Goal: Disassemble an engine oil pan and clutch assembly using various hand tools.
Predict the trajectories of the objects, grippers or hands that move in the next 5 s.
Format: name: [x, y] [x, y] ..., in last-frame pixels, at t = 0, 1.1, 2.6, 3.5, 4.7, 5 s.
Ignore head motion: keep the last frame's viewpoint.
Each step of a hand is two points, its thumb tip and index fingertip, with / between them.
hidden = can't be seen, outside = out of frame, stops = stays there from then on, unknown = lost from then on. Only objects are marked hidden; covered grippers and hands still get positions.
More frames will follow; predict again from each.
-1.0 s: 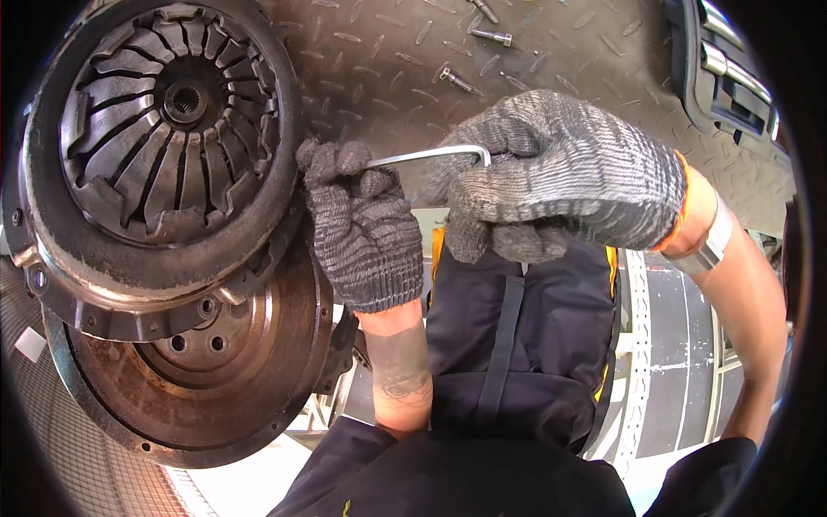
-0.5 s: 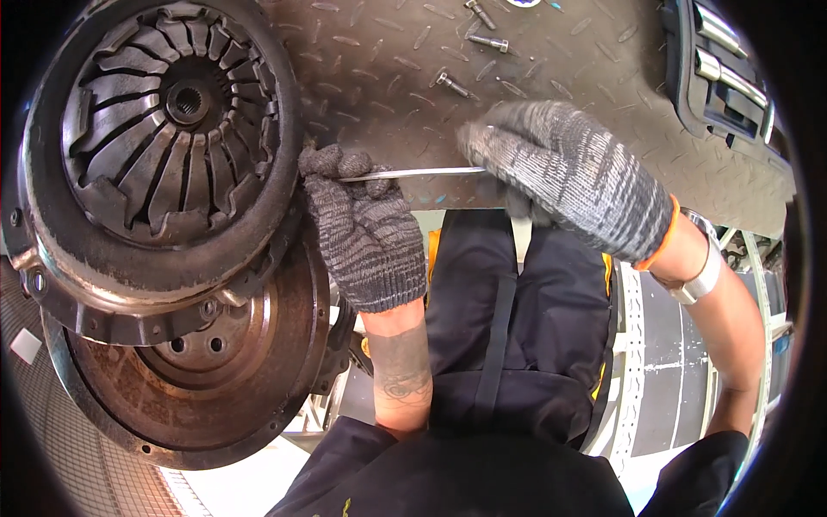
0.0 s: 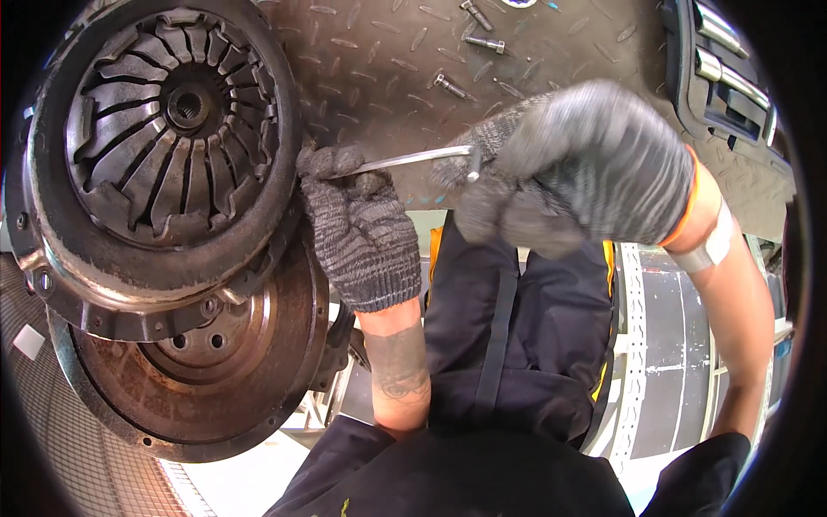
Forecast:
silver L-shaped hex key: [420, 156] [404, 166] [373, 178] [456, 206] [589, 129] [585, 144]
clutch pressure plate with friction disc: [162, 155] [162, 155] [162, 155] [162, 155] [162, 155] [281, 72]
left hand: [310, 179]/[308, 151] [292, 190]/[299, 169] [308, 198]/[314, 173] [366, 225]/[392, 190] [395, 149]/[392, 132] [376, 158]/[373, 143]
right hand: [483, 150]/[457, 125] [473, 214]/[423, 196] [438, 223]/[400, 194] [499, 234]/[499, 229] [609, 144]/[623, 111] [584, 110]/[593, 78]

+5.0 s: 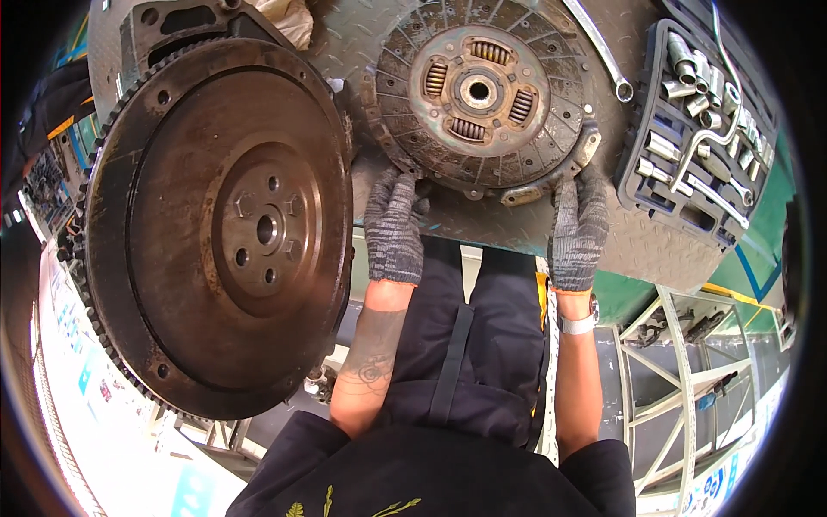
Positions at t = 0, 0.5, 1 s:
silver L-shaped hex key: [566, 202] [565, 217] [563, 237]
clutch pressure plate with friction disc: [479, 96] [467, 90] [528, 115]
left hand: [407, 178]/[403, 166] [400, 162]/[404, 153] [417, 185]/[430, 182]
right hand: [568, 183]/[576, 165] [526, 188]/[537, 165] [591, 147]/[587, 102]

